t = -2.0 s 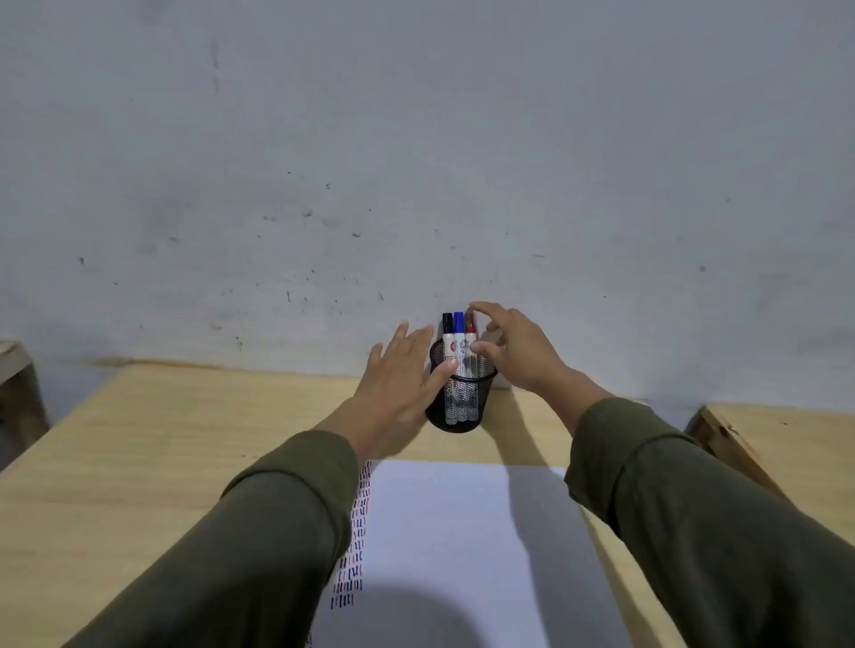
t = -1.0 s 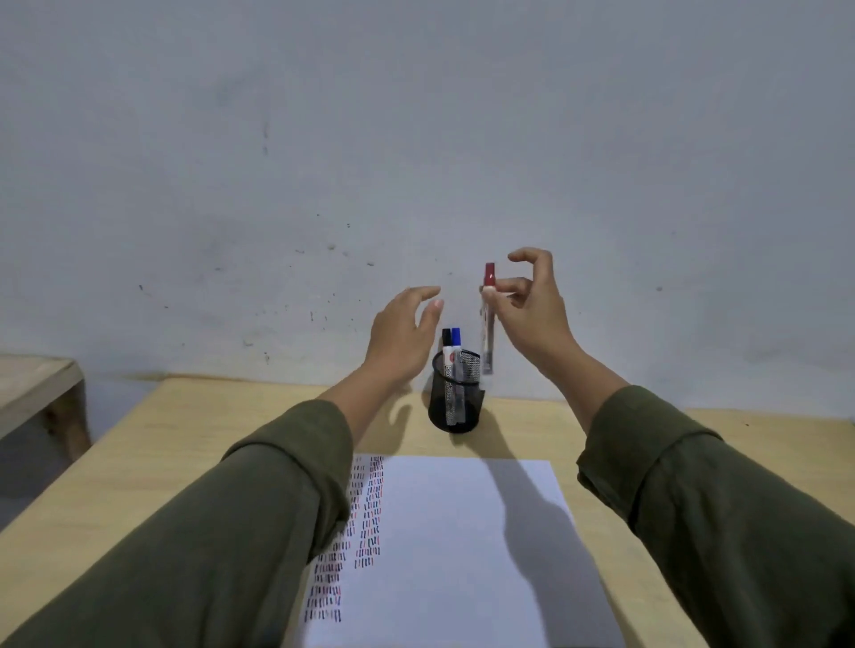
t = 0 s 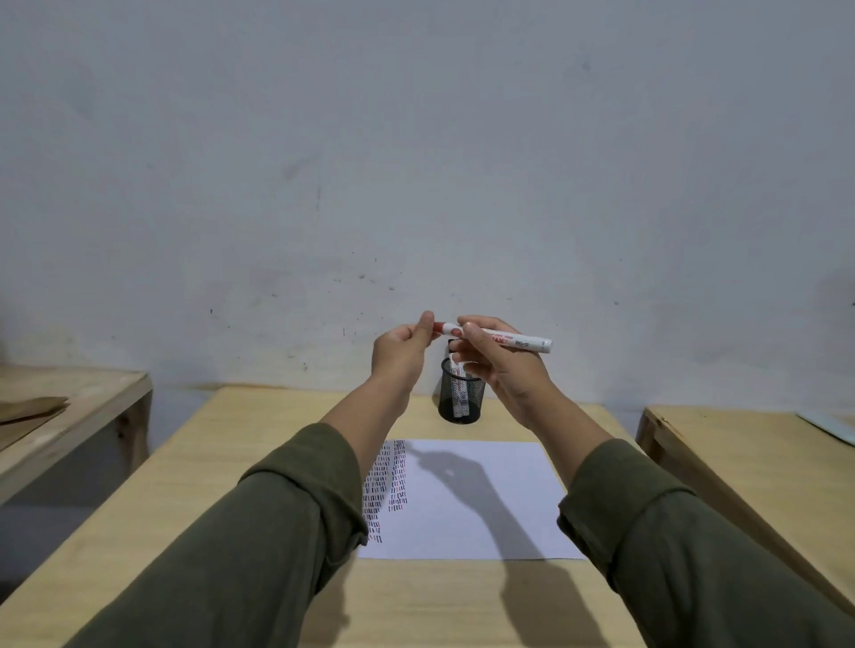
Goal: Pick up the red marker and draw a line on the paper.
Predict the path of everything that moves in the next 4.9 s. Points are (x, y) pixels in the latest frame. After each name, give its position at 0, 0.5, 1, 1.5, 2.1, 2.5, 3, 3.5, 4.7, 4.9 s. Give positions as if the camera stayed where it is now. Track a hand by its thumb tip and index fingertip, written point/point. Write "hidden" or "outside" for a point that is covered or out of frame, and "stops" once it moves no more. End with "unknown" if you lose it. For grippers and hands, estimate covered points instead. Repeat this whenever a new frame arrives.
red marker: (492, 338) (491, 338) (458, 402) (449, 475) (449, 482) (446, 482) (449, 481) (455, 446) (463, 396) (470, 396)
red marker cap: (437, 327) (437, 325) (367, 395) (358, 434) (348, 480) (348, 480) (348, 480) (362, 444) (409, 397) (418, 388)
left hand: (432, 311)/(445, 330) (435, 322)/(442, 320) (367, 380)/(365, 383) (353, 473)/(351, 470) (371, 505)/(334, 466) (371, 506)/(330, 460) (369, 497)/(340, 460) (355, 433)/(361, 430) (413, 378)/(411, 391) (416, 376)/(415, 381)
right hand: (462, 328)/(455, 323) (473, 320)/(460, 323) (436, 396)/(427, 385) (418, 471)/(414, 466) (421, 493)/(418, 492) (416, 495)/(416, 495) (420, 490)/(419, 491) (429, 435)/(417, 437) (430, 388)/(414, 391) (437, 383)/(421, 383)

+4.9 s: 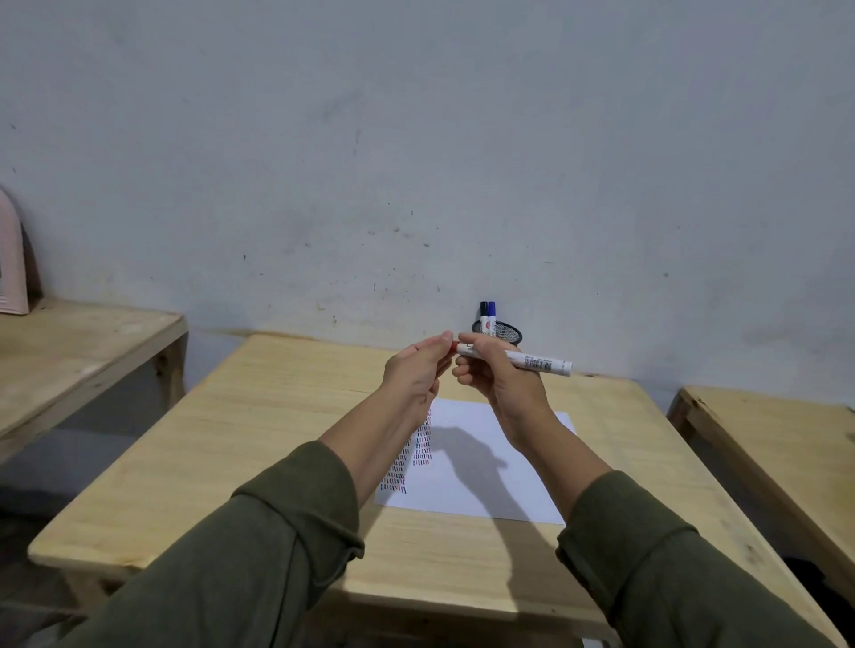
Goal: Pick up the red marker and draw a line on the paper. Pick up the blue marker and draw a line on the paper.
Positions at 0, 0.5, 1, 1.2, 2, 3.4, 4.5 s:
red marker: (510, 358) (494, 359) (529, 287) (520, 297) (499, 333) stops
blue marker: (490, 322) (490, 322) (490, 322) (490, 322) (490, 322) (521, 292) (530, 309)
red marker cap: (453, 347) (468, 317) (550, 259) (531, 272) (499, 310) stops
blue marker cap: (490, 309) (490, 309) (490, 309) (490, 309) (490, 309) (511, 257) (472, 285)
left hand: (451, 335)/(450, 339) (467, 306)/(470, 311) (491, 312)/(470, 299) (494, 325)/(478, 307) (491, 333)/(478, 316) (488, 265)/(489, 259) (473, 284)/(482, 269)
right hand: (473, 343)/(457, 341) (493, 336)/(493, 343) (528, 289)/(547, 243) (518, 298)/(524, 260) (498, 319)/(491, 295) (512, 269)/(530, 244) (527, 292)/(514, 295)

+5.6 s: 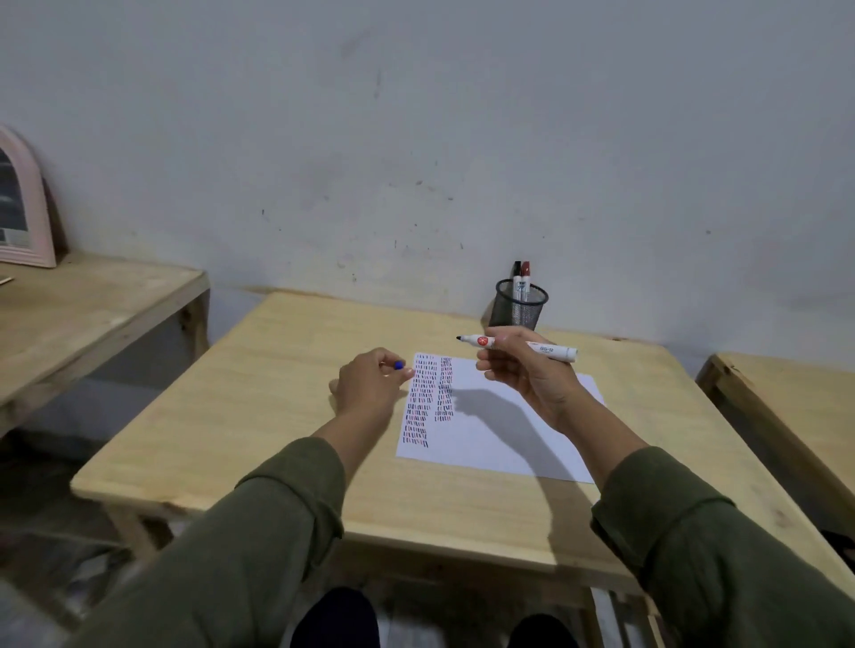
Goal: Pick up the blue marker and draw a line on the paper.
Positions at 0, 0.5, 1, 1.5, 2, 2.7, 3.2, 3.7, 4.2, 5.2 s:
blue marker: (518, 346) (505, 381) (502, 395) (497, 398) (505, 393) (529, 307) (532, 298) (495, 302) (534, 267) (522, 265)
blue marker cap: (398, 365) (394, 387) (397, 390) (397, 390) (399, 385) (457, 313) (470, 297) (447, 297) (523, 240) (523, 254)
left hand: (411, 363)/(405, 366) (407, 387)/(397, 373) (420, 407)/(386, 368) (420, 407)/(386, 367) (400, 382)/(402, 375) (450, 310)/(452, 309) (470, 288)/(471, 295) (442, 290)/(439, 289) (504, 258)/(497, 253) (512, 292)/(502, 280)
right hand: (491, 339)/(484, 336) (476, 374)/(467, 372) (474, 400)/(471, 404) (468, 404)/(464, 406) (474, 392)/(472, 394) (496, 308)/(482, 304) (494, 294)/(476, 288) (497, 297)/(471, 291) (524, 283)/(534, 249) (515, 286)/(522, 245)

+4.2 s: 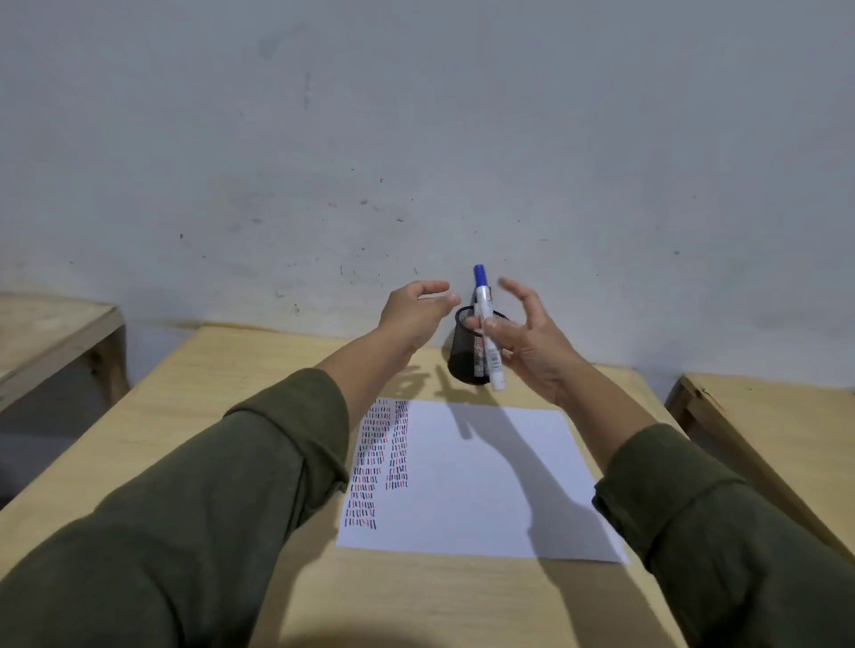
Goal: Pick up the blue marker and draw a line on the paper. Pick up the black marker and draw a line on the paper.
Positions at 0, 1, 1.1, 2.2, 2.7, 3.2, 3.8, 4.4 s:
blue marker: (489, 327) (479, 311) (478, 314) (471, 326) stops
black marker: hidden hidden hidden (478, 331) (493, 282) (469, 353) (424, 352) (463, 353)
blue marker cap: (480, 275) (483, 282) (480, 284) (473, 295) stops
black marker cap: hidden hidden hidden (477, 293) (502, 248) (451, 302) (356, 336) (398, 335)
left hand: (459, 294)/(451, 286) (472, 324)/(462, 308) (470, 323)/(462, 308) (471, 321)/(460, 305) (468, 287)/(453, 278) (449, 302)/(455, 294) (376, 309)/(374, 335) (391, 321)/(405, 310)
right hand: (483, 325)/(493, 283) (476, 317)/(481, 271) (475, 320)/(479, 275) (480, 311)/(474, 289) (500, 264)/(514, 238) (453, 320)/(467, 307) (424, 354)/(418, 349) (451, 327)/(427, 338)

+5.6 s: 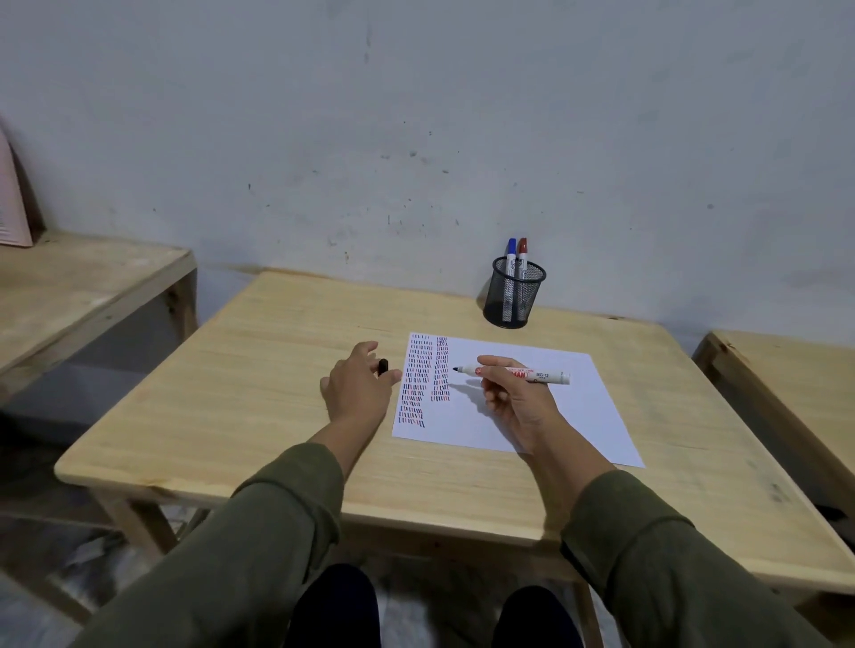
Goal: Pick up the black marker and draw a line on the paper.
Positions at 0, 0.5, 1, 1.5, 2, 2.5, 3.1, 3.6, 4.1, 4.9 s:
black marker: (513, 374) (507, 374) (502, 376) (505, 374) (518, 341) (521, 303) (517, 302) (535, 303) (514, 299) (546, 252)
black marker cap: (382, 366) (383, 368) (383, 368) (383, 368) (400, 345) (447, 306) (459, 305) (477, 306) (466, 287) (570, 212)
left hand: (396, 366)/(372, 342) (409, 391)/(352, 358) (408, 391)/(357, 366) (403, 385)/(361, 358) (394, 334)/(405, 336) (438, 296)/(444, 305) (455, 294)/(458, 307) (473, 300)/(479, 307) (460, 284)/(462, 283) (505, 259)/(491, 244)
right hand: (477, 373)/(479, 362) (475, 377)/(476, 384) (473, 380)/(469, 384) (475, 379)/(472, 383) (488, 337)/(479, 335) (488, 301)/(478, 296) (484, 302)/(473, 296) (501, 301)/(486, 297) (534, 284)/(503, 285) (542, 254)/(583, 188)

